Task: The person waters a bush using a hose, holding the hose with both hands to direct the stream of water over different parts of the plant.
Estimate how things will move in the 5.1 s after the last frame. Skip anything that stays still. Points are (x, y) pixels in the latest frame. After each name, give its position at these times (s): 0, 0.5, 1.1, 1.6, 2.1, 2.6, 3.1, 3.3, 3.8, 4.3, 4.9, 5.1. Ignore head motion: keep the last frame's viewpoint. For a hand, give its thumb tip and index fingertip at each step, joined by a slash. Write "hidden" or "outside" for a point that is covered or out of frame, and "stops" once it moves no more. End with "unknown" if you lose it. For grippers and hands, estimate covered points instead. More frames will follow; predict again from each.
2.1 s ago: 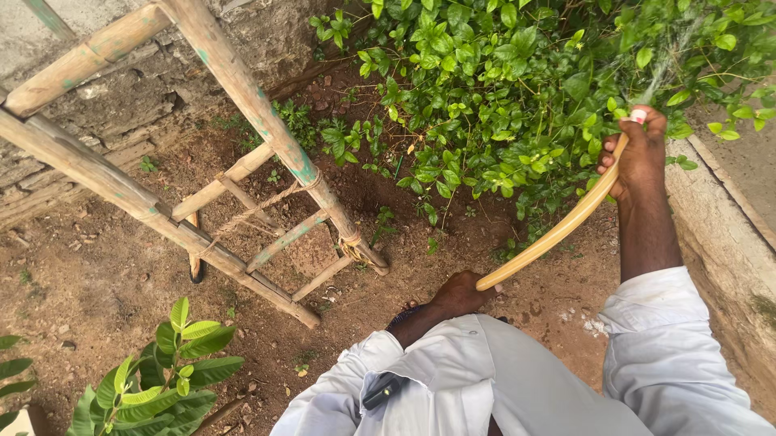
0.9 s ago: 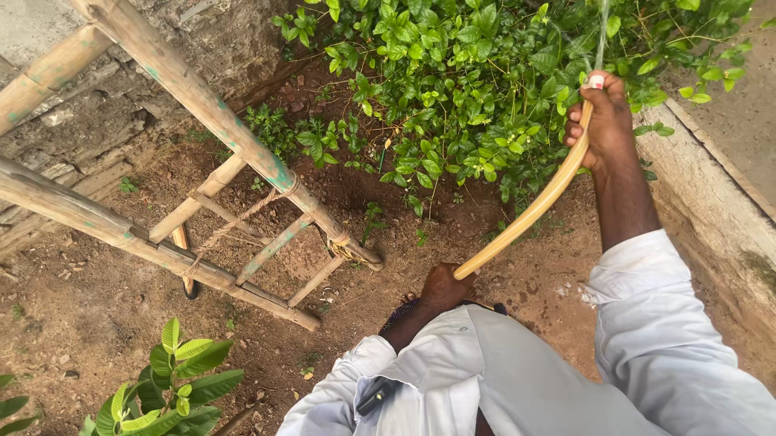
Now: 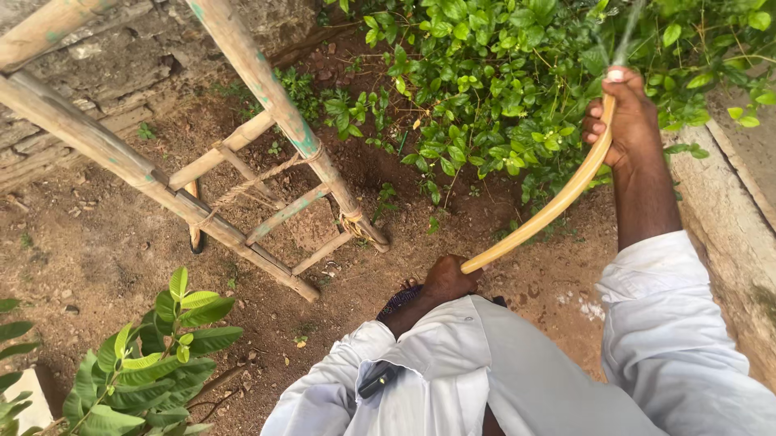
yellow garden hose: (561, 201) (537, 181) (508, 181) (495, 193) (490, 199) (514, 191) (546, 191) (565, 176) (610, 79) (578, 92) (567, 97) (567, 105)
left hand: (485, 270)/(470, 276) (476, 266)/(464, 278) (467, 271)/(458, 288) (463, 282)/(455, 291) (460, 292)/(450, 293) (462, 280)/(455, 295) (482, 272)/(472, 284) (509, 252)/(491, 259) (603, 92)/(588, 128) (579, 101)/(573, 136) (561, 111)/(561, 140) (562, 119)/(564, 144)
right hand: (608, 82)/(612, 75) (573, 69)/(579, 58) (521, 68)/(524, 60) (469, 90)/(470, 81) (484, 112)/(484, 109) (544, 90)/(551, 84) (600, 84)/(607, 75) (607, 63)/(614, 54) outside outside (598, 4)/outside (597, 9)/outside

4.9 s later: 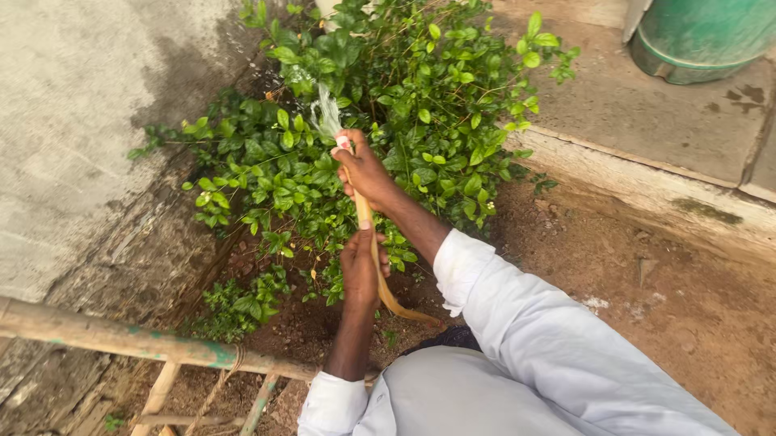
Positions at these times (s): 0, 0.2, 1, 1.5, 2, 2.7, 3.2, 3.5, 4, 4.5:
yellow garden hose: (364, 214) (369, 219) (377, 219) (370, 238) (380, 232) (373, 241) (362, 253) (371, 241) (382, 233) (377, 247)
left hand: (364, 228)/(382, 243) (371, 231)/(387, 243) (378, 232)/(394, 243) (372, 247)/(392, 257) (383, 248)/(397, 257) (379, 253)/(396, 262) (370, 264)/(388, 273) (375, 256)/(394, 266) (385, 259)/(397, 277) (372, 276)/(378, 296)
right hand: (336, 155)/(337, 142) (339, 157)/(340, 144) (350, 161)/(352, 150) (325, 193)/(325, 183) (361, 174)/(366, 165) (335, 195)/(337, 184) (319, 213)/(319, 204) (333, 182)/(334, 173) (373, 151)/(377, 141) (372, 177)/(375, 171)

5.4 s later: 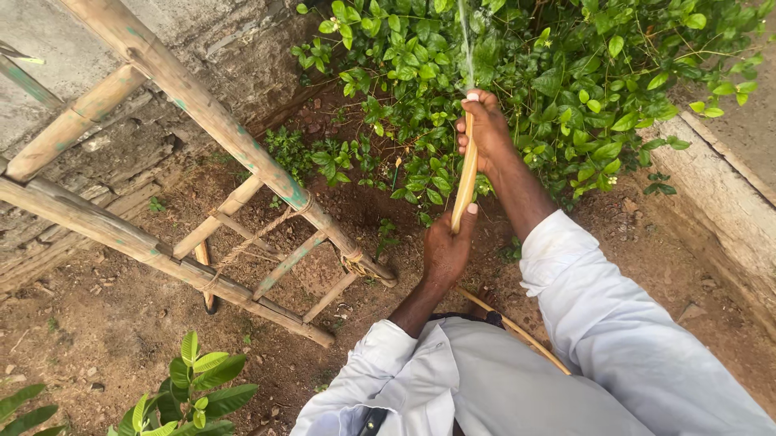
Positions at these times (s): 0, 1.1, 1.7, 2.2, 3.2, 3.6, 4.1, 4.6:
yellow garden hose: (467, 180) (506, 189) (517, 189) (511, 193) (521, 191) (517, 199) (498, 191) (497, 189)
left hand: (473, 208)/(466, 236) (502, 219)/(489, 236) (510, 220)/(497, 237) (509, 223)/(495, 238) (518, 220)/(504, 232) (515, 220)/(501, 233) (503, 218)/(492, 230) (501, 216)/(492, 234)
right hand: (465, 102)/(467, 96) (527, 113)/(532, 109) (560, 117)/(565, 110) (531, 124)/(534, 119) (560, 112)/(574, 102) (550, 141)/(549, 140) (503, 103)/(505, 94) (495, 96)/(501, 84)

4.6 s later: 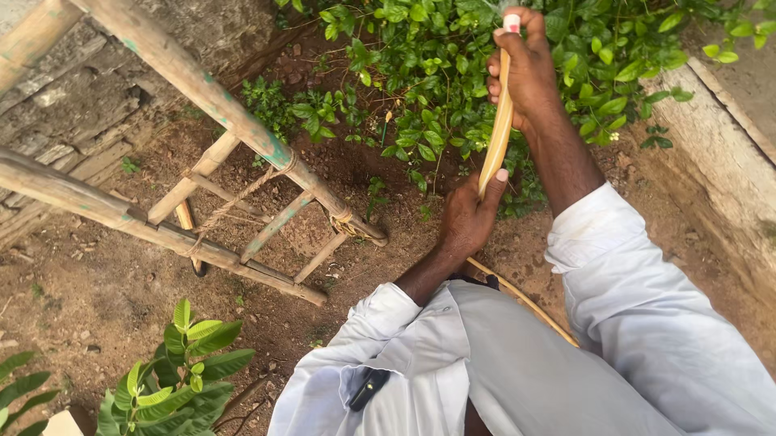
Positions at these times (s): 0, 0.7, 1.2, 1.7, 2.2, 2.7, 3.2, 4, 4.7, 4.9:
yellow garden hose: (497, 145) (475, 143) (477, 148) (484, 137) (494, 135) (496, 132) (519, 92) (515, 103) (492, 118) (501, 119)
left hand: (501, 175)/(490, 194) (486, 166)/(483, 190) (488, 170)/(485, 194) (489, 167)/(485, 190) (497, 166)/(493, 187) (498, 158)/(495, 176) (522, 115)/(521, 141) (519, 122)/(521, 150) (497, 135)/(506, 158) (504, 141)/(510, 166)
right hand: (499, 35)/(506, 20) (451, 45)/(458, 31) (442, 65)/(444, 56) (488, 37)/(497, 25) (503, 33)/(512, 19) (506, 36)/(512, 21) (531, 0)/outside (511, 27)/(519, 12) (479, 46)/(486, 31) (498, 46)/(505, 34)

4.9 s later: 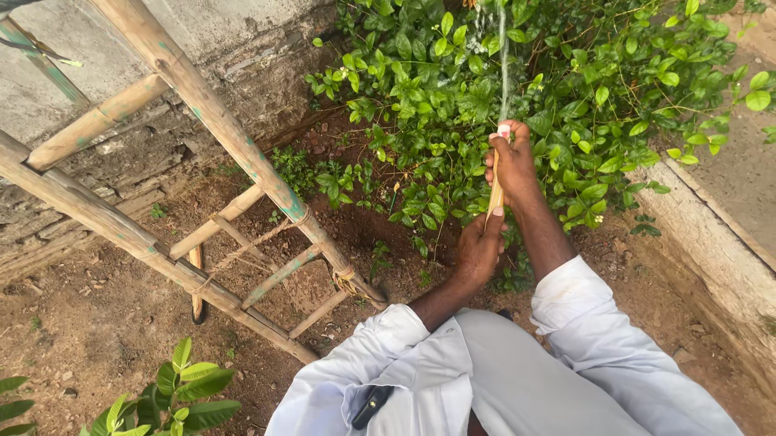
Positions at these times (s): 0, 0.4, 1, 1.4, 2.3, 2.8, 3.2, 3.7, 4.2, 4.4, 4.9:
yellow garden hose: (496, 195) (502, 203) (492, 209) (497, 211) (511, 222) (497, 221) (483, 221) (485, 224) (501, 222) stops
left hand: (497, 213)/(503, 235) (505, 218)/(510, 241) (498, 225)/(503, 245) (499, 225)/(505, 247) (512, 237)/(515, 258) (499, 237)/(503, 257) (488, 236)/(494, 256) (490, 239)/(494, 260) (502, 234)/(504, 257) stops
right hand: (494, 138)/(500, 130) (501, 145)/(507, 136) (474, 153)/(476, 143) (497, 155)/(505, 146) (518, 164)/(525, 157) (493, 165)/(498, 158) (470, 167)/(475, 160) (474, 172)/(478, 166) (510, 163)/(519, 156) stops

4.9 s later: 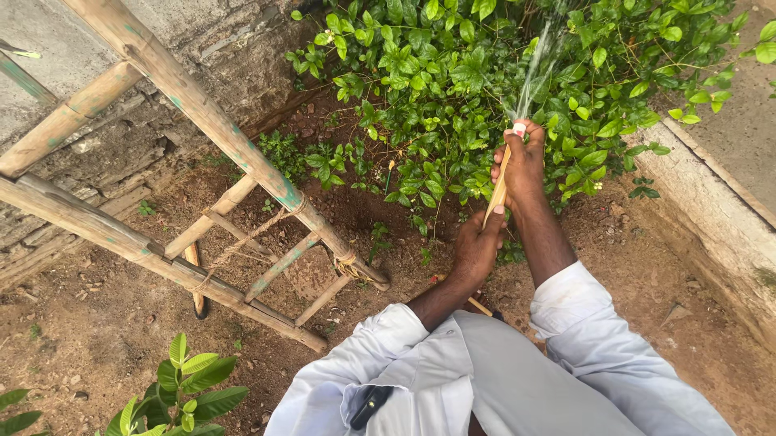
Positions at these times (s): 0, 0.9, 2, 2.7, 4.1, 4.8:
yellow garden hose: (498, 195) (507, 197) (478, 202) (478, 199) (493, 199) (501, 197)
left hand: (499, 209)/(502, 230) (509, 209)/(507, 228) (484, 216)/(491, 233) (481, 213)/(488, 228) (496, 214)/(497, 230) (501, 211)/(497, 224)
right hand: (509, 132)/(517, 124) (533, 140)/(537, 139) (459, 151)/(462, 142) (475, 149)/(480, 143) (512, 138)/(521, 133) (531, 149)/(536, 147)

